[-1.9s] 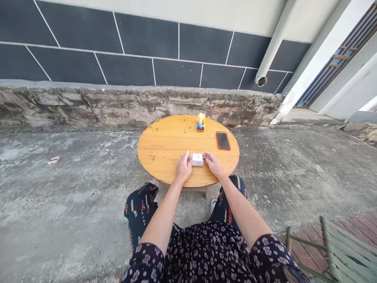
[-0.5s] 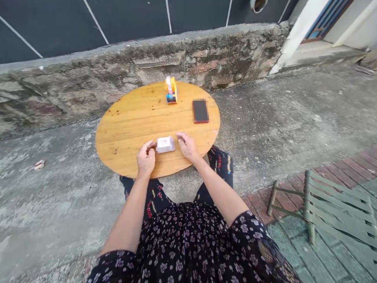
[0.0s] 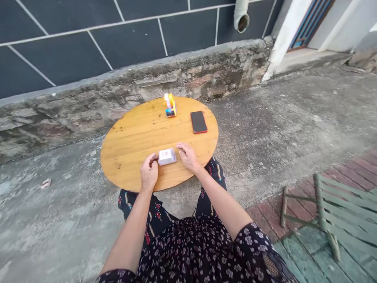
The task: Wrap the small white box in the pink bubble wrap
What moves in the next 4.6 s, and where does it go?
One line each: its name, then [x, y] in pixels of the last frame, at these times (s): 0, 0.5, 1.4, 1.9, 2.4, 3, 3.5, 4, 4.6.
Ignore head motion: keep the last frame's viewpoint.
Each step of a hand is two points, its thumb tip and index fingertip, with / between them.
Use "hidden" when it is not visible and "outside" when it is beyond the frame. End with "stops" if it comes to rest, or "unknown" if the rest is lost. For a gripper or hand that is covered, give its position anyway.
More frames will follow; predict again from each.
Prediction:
pink bubble wrap sheet: [167, 156] [167, 156] [166, 156] [165, 155] [163, 154] [163, 155] [163, 155] [162, 155] [160, 151]
right hand: [180, 152]/[175, 148] [179, 151]/[174, 149] [172, 161]/[169, 145] [172, 152]/[168, 145] [163, 150]/[160, 146] [166, 151]/[163, 152] [164, 147]/[164, 149] [162, 144]/[162, 147] [158, 136]/[160, 140]

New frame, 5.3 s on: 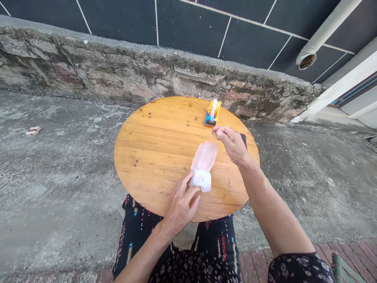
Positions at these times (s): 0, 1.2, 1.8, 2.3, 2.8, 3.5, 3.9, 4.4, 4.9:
small white box: [202, 180] [204, 174] [202, 171] stops
pink bubble wrap sheet: [204, 164] [205, 164] [211, 160] [218, 161] [210, 169] [213, 175] [206, 171] [205, 174] [203, 171]
left hand: [195, 194]/[200, 193] [185, 173]/[188, 170] [198, 142]/[196, 146] [201, 161]/[197, 153] [179, 163]/[181, 156] [203, 150]/[200, 143] [179, 144]/[179, 147] [185, 181]/[190, 161] [177, 185]/[180, 167]
right hand: [217, 132]/[217, 137] [211, 148]/[212, 151] [224, 149]/[224, 156] [220, 167]/[219, 161] [232, 216]/[223, 211] [215, 152]/[209, 150] [207, 153]/[204, 149] [207, 153]/[204, 149] [209, 174]/[206, 159]

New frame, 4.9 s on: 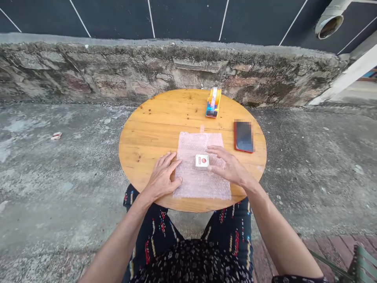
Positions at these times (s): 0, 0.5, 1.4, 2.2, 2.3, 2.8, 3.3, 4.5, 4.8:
small white box: [202, 161] [221, 159] [244, 164] stops
left hand: [179, 178]/[182, 161] [178, 177]/[182, 161] [193, 175]/[196, 161] [191, 176]/[194, 160] [191, 176]/[194, 160] [191, 176]/[193, 160] [190, 175]/[192, 159] [188, 173]/[192, 168] [185, 169]/[190, 164]
right hand: [209, 166]/[206, 151] [222, 165]/[220, 149] [204, 170]/[203, 157] [221, 184]/[216, 174] [209, 176]/[205, 163] [211, 179]/[209, 168] [247, 189]/[243, 182] [201, 217]/[194, 209] [244, 174]/[247, 156]

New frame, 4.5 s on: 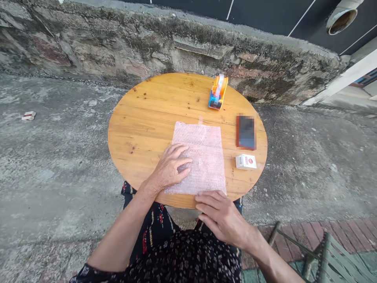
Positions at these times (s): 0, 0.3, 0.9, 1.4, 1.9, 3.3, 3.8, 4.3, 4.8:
small white box: [246, 162] [246, 162] [233, 159] [200, 155] stops
left hand: [188, 168]/[193, 163] [185, 165]/[191, 159] [180, 159]/[186, 156] [178, 159]/[186, 155] [178, 159]/[185, 155] [179, 160]/[186, 155] [177, 162]/[183, 158] [186, 197]/[192, 191] [189, 180]/[195, 180]
right hand: [202, 215]/[194, 207] [247, 172]/[251, 154] [234, 167]/[236, 150] [203, 161]/[199, 147] [202, 162]/[198, 148] [205, 174]/[205, 160] [205, 194]/[198, 192] [210, 197]/[207, 190] [223, 181]/[219, 180]

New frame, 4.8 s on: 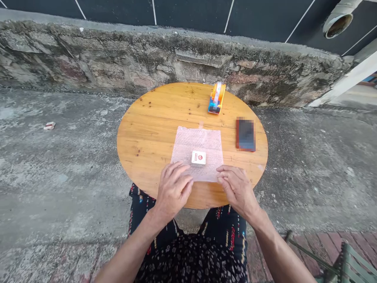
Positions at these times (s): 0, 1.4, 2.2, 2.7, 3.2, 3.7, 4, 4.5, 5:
small white box: [199, 158] [200, 156] [201, 157] [200, 164] [199, 165] [200, 165] [203, 169] stops
pink bubble wrap sheet: [197, 156] [198, 157] [199, 149] [198, 154] [198, 155] [196, 153] [206, 157] [205, 158] [207, 160]
left hand: [189, 180]/[195, 179] [186, 177]/[191, 178] [199, 155]/[196, 155] [193, 161]/[194, 162] [191, 162]/[193, 159] [195, 163]/[197, 161] [199, 166]/[203, 164] stops
right hand: [222, 180]/[218, 180] [203, 162]/[196, 148] [217, 157]/[214, 149] [219, 161]/[218, 152] [203, 176]/[197, 166] [206, 174]/[199, 165] [210, 179]/[210, 164] [210, 173]/[208, 161] [210, 175]/[205, 163]

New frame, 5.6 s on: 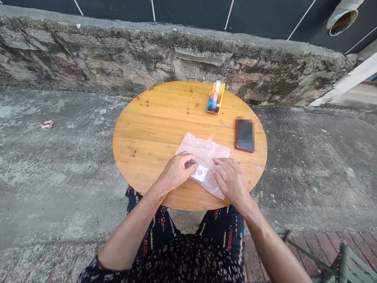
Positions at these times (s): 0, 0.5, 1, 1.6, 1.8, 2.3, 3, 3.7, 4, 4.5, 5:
pink bubble wrap sheet: [204, 162] [203, 159] [199, 159] [202, 158] [203, 159] [203, 159] [205, 158] [211, 158] stops
left hand: [195, 166]/[197, 168] [185, 165]/[188, 158] [166, 170]/[164, 166] [181, 168]/[174, 170] [181, 167]/[175, 169] [184, 166]/[175, 159] [190, 168]/[187, 169] [194, 169]/[192, 173] [194, 173]/[197, 175] [193, 179]/[200, 178] [199, 180]/[202, 182]
right hand: [215, 169]/[211, 161] [201, 180]/[197, 175] [201, 179]/[196, 175] [200, 180]/[196, 175] [201, 179]/[196, 175] [201, 179]/[197, 176] [201, 179]/[196, 175] [201, 178]/[196, 174] [201, 179]/[199, 179] [203, 179]/[202, 176] [205, 179]/[203, 176]

